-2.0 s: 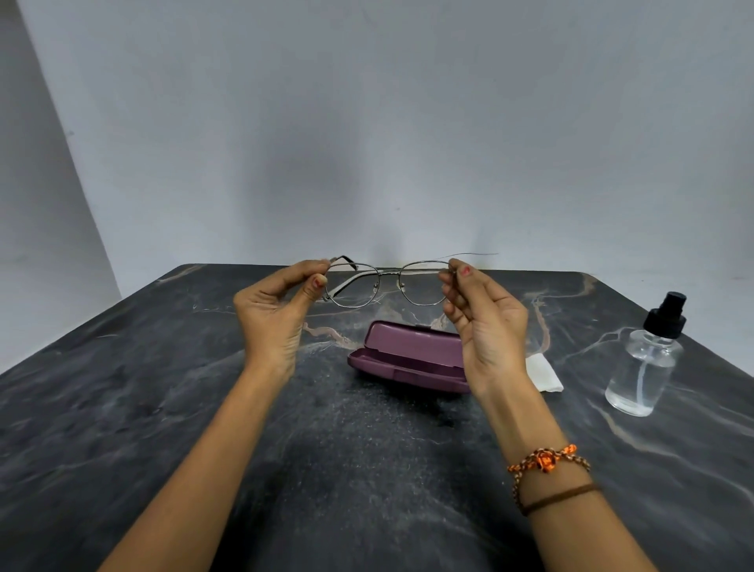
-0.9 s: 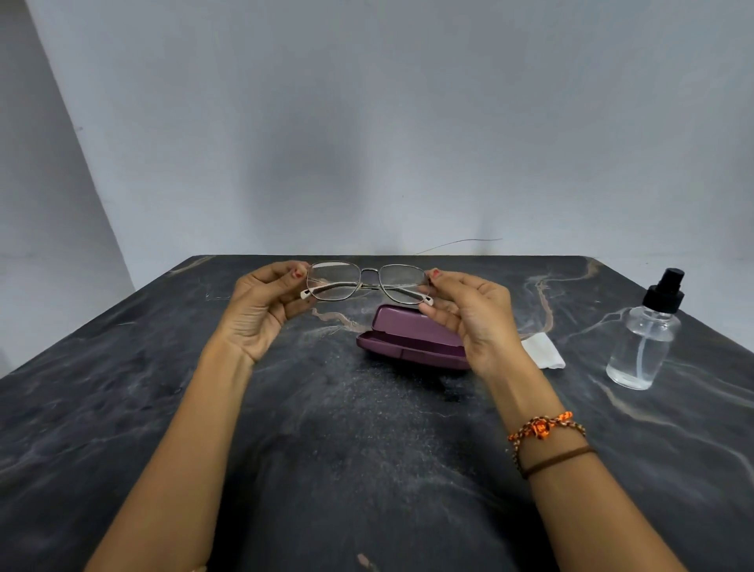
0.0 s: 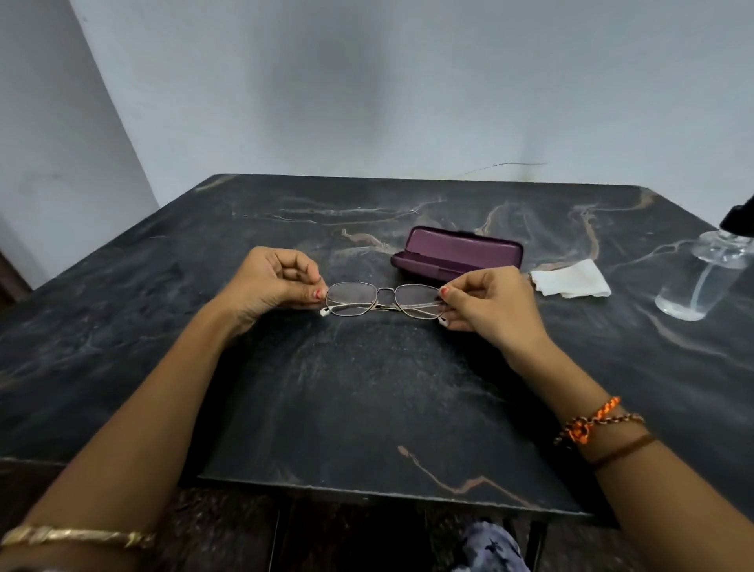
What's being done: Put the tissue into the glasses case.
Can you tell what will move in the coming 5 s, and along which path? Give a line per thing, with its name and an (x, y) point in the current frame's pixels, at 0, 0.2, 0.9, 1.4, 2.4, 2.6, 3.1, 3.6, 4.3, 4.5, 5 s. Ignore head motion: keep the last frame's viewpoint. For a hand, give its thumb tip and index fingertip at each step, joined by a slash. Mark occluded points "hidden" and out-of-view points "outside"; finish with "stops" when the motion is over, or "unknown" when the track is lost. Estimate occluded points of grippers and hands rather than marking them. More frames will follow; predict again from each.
white folded tissue: (571, 280) (571, 280) (571, 280) (571, 280) (571, 280) (563, 280) (553, 275) (599, 260) (535, 193) (504, 218) (458, 250)
purple glasses case: (457, 256) (457, 256) (457, 256) (457, 256) (457, 256) (481, 261) (461, 250) (480, 250) stops
left hand: (322, 298)/(317, 284) (319, 302)/(317, 288) (317, 313)/(322, 292) (316, 237)/(313, 234) (476, 228)/(455, 200) (504, 245)/(492, 225) (528, 248)/(522, 240) (528, 235)/(524, 220) (472, 203)/(465, 192) (441, 201)/(464, 194) (411, 227)/(425, 224)
right hand: (440, 287)/(438, 297) (435, 291)/(432, 296) (433, 281)/(429, 295) (456, 244)/(470, 209) (584, 252)/(605, 216) (564, 277)/(575, 264) (551, 275)/(559, 276) (635, 225)/(623, 238) (585, 174)/(581, 175) (543, 203)/(542, 208) (494, 251)/(502, 256)

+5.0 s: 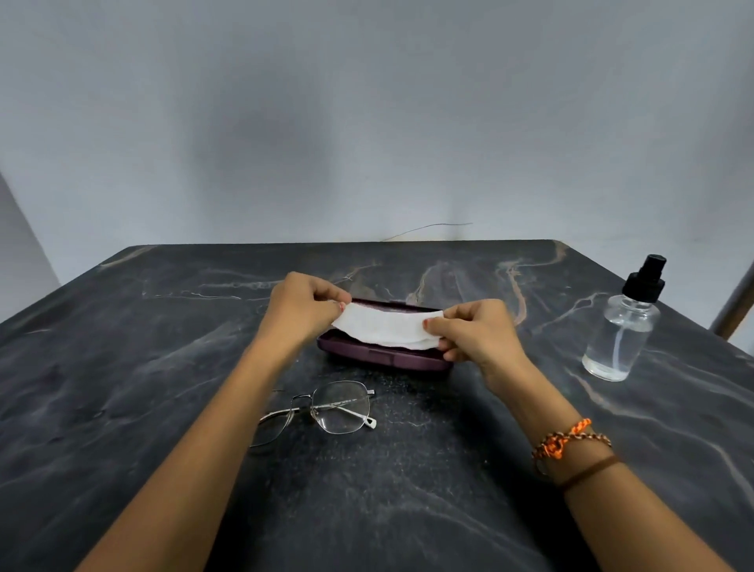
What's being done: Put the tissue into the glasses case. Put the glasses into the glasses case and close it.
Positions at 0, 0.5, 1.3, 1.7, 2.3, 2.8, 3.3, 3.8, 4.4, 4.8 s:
metal-framed glasses: (306, 412) (306, 412) (306, 412) (306, 412) (306, 412) (306, 412) (306, 412) (306, 412) (305, 418) (313, 392)
white folded tissue: (388, 327) (387, 351) (387, 360) (385, 359) (397, 356) (407, 361) (414, 372) stops
purple glasses case: (386, 348) (386, 348) (388, 345) (388, 344) (398, 339) (406, 342) (412, 353) (399, 349) stops
left hand: (338, 304)/(352, 300) (337, 347)/(346, 341) (344, 363)/(344, 349) (340, 361)/(324, 353) (350, 353)/(339, 349) (360, 356)/(342, 358) (376, 353)/(347, 366) (303, 330)/(279, 356) (258, 373)/(250, 397) (254, 356)/(258, 360)
right hand: (425, 324)/(433, 329) (429, 345)/(434, 345) (429, 357)/(434, 330) (424, 359)/(439, 321) (442, 350)/(454, 318) (461, 346)/(463, 316) (445, 330)/(475, 309) (398, 347)/(390, 355) (388, 385)/(377, 383) (390, 375)/(386, 381)

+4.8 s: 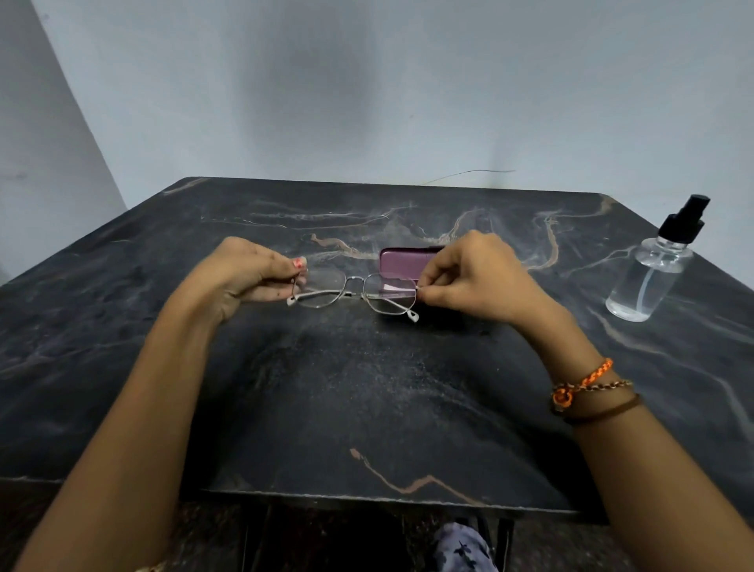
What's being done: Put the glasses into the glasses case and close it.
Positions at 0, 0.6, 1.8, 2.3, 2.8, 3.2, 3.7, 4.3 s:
metal-framed glasses: (355, 291) (453, 254) (444, 286) stops
purple glasses case: (412, 271) (412, 271) (412, 271) (412, 271) (443, 267) (443, 272) stops
left hand: (302, 267)/(306, 270) (397, 256)/(401, 237) (392, 282)/(395, 267) (385, 287)/(382, 269) (384, 298)/(390, 247) (384, 306)/(395, 248) (385, 309)/(395, 242) (387, 305)/(400, 245)
right hand: (420, 292)/(416, 296) (509, 253)/(508, 249) (497, 291)/(499, 287) (498, 296)/(498, 291) (498, 295)/(497, 290) (497, 286)/(502, 275) (496, 310)/(488, 230) (493, 314)/(496, 244)

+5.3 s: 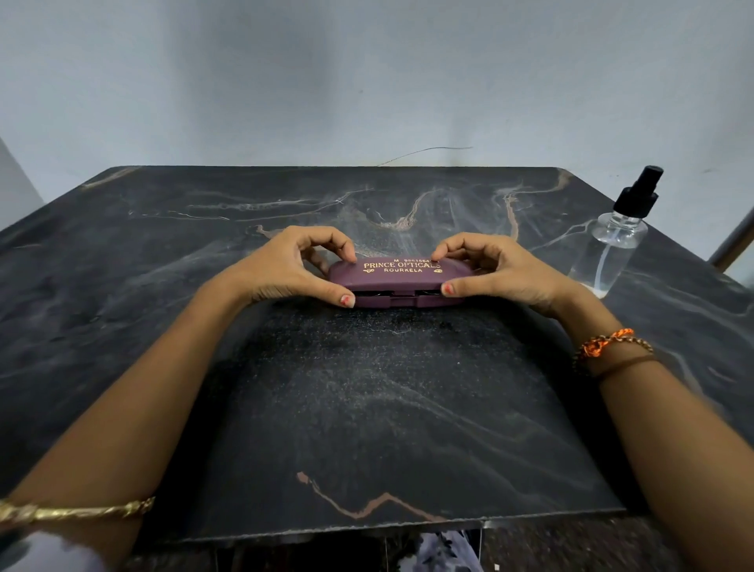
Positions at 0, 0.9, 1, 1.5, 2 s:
left hand: (358, 306)/(357, 264) (361, 306)/(372, 263) (361, 306)/(371, 262) (362, 304)/(373, 265) (377, 305)/(371, 196)
right hand: (444, 294)/(430, 263) (435, 306)/(421, 255) (436, 306)/(423, 256) (433, 306)/(417, 253) (425, 279)/(426, 210)

